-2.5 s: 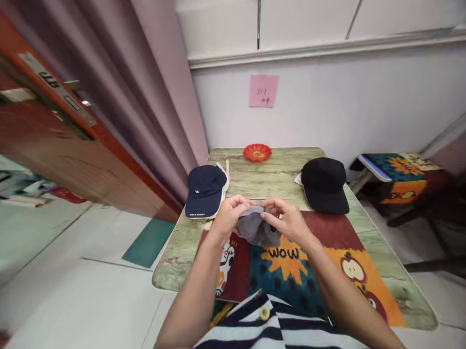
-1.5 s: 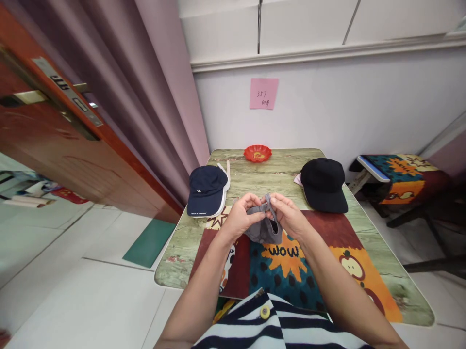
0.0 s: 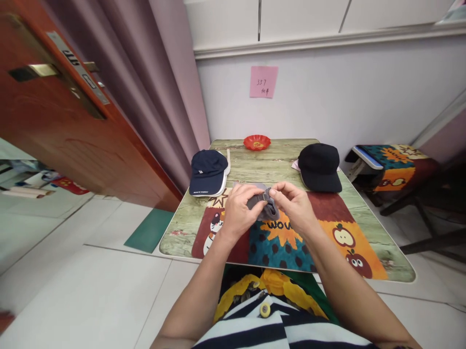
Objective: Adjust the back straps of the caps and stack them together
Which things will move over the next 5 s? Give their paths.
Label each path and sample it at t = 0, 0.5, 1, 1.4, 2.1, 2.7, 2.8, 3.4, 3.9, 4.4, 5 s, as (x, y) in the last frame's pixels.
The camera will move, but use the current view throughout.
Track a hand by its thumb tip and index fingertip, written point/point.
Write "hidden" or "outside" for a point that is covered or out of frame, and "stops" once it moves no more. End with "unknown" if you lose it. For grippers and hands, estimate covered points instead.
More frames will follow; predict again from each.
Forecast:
gray baseball cap with 'Always' lettering: (263, 204) (259, 203) (258, 200) (258, 199) (257, 201) (256, 201) (256, 201) (253, 204) (256, 201) (256, 205) (255, 215)
left hand: (265, 201)/(266, 195) (264, 204)/(264, 199) (261, 205)/(267, 202) (265, 206)/(267, 203) (261, 207)/(258, 200) (257, 202)/(256, 199) (258, 201)/(255, 200) (251, 200)/(247, 204) (258, 199)/(254, 195) (256, 203)/(253, 207) (244, 247)/(249, 215)
right hand: (269, 190)/(272, 195) (265, 196)/(270, 202) (264, 199)/(267, 201) (263, 203)/(268, 203) (263, 205)/(263, 195) (261, 205)/(257, 196) (261, 206)/(256, 196) (260, 205)/(259, 199) (259, 205)/(257, 199) (266, 203)/(269, 213) (287, 215)/(271, 196)

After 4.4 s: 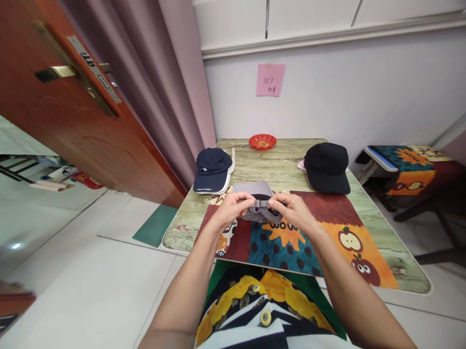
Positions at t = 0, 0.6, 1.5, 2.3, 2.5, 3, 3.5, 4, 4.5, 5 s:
gray baseball cap with 'Always' lettering: (258, 203) (257, 214) (264, 203) (263, 216) (255, 203) (310, 159) (328, 159) stops
left hand: (257, 201)/(254, 205) (244, 244)/(250, 213) (234, 182)/(238, 178) (220, 185)/(251, 175) (211, 178)/(239, 167) (259, 194)/(271, 196) (262, 197)/(271, 196) stops
right hand: (268, 201)/(271, 211) (290, 215)/(274, 195) (291, 184)/(285, 183) (288, 189)/(273, 191) (286, 216)/(277, 219) (326, 170)/(328, 163) (341, 176)/(348, 175) (339, 180)/(346, 182) (326, 168)/(353, 164) (313, 176)/(347, 165)

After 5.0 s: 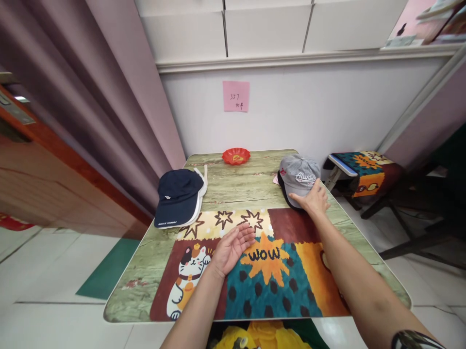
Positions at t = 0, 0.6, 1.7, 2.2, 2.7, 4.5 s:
navy blue baseball cap: (178, 196) (178, 196) (178, 196) (178, 196) (178, 192) (249, 196)
left hand: (239, 229)/(248, 225) (240, 231)/(248, 227) (171, 230)/(169, 231) (168, 229)/(163, 229) (166, 211)/(164, 217) (230, 208)/(226, 194)
right hand: (290, 193)/(320, 179) (266, 200)/(279, 184) (243, 211)/(243, 210) (244, 211)/(242, 210) (243, 211)/(242, 211) (259, 201)/(258, 193)

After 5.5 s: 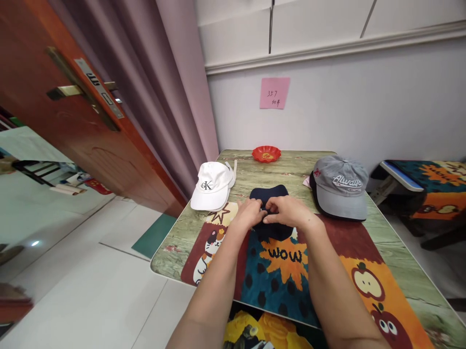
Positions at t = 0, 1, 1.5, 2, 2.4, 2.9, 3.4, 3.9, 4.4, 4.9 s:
navy blue baseball cap: (272, 215) (274, 209) (276, 210) (280, 211) (282, 213) (281, 212) (274, 208) (274, 209) stops
left hand: (266, 211)/(264, 209) (264, 195)/(259, 192) (266, 193)/(261, 194) (272, 194)/(268, 196) (272, 193)/(269, 194) (271, 195)/(271, 192) (261, 189)/(256, 185) (260, 195)/(259, 188) (264, 193)/(262, 189) (266, 193)/(263, 192)
right hand: (267, 219)/(268, 211) (277, 199)/(276, 200) (276, 202)/(277, 204) (275, 193)/(275, 194) (271, 197)/(276, 199) (274, 187)/(275, 195) (281, 187)/(274, 189) (275, 191)/(276, 202) (275, 193)/(277, 204) (275, 197)/(276, 207)

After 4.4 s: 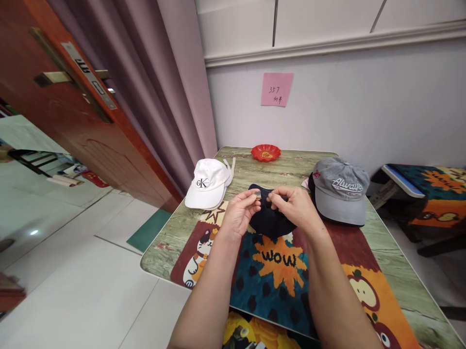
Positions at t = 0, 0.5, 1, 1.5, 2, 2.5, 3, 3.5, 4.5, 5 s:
left hand: (259, 195)/(258, 191) (262, 196)/(259, 194) (261, 196)/(259, 194) (265, 198)/(262, 195) (263, 200)/(261, 198) (259, 199)/(255, 198) (265, 202)/(260, 202) (262, 200)/(255, 202) (263, 201)/(261, 196) (261, 204)/(254, 207)
right hand: (271, 196)/(272, 208) (271, 201)/(272, 211) (270, 199)/(265, 201) (269, 200)/(267, 198) (272, 202)/(272, 207) (272, 207)/(271, 208) (275, 207)/(268, 210) (280, 192)/(274, 197) (262, 208)/(257, 204) (270, 209)/(264, 200)

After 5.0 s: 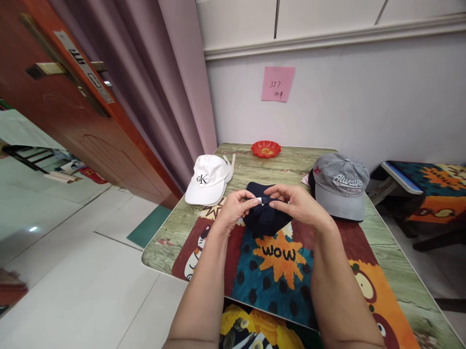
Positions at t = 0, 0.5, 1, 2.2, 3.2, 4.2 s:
navy blue baseball cap: (266, 212) (264, 210) (264, 193) (267, 163) (342, 170) (343, 174)
left hand: (262, 199)/(255, 202) (235, 205)/(245, 192) (230, 182)/(234, 177) (254, 177)/(257, 173) (273, 206)/(271, 206) (224, 195)/(223, 201)
right hand: (270, 205)/(264, 196) (298, 210)/(280, 197) (295, 176)/(285, 173) (292, 184)/(288, 173) (365, 184)/(366, 182) (320, 175)/(324, 173)

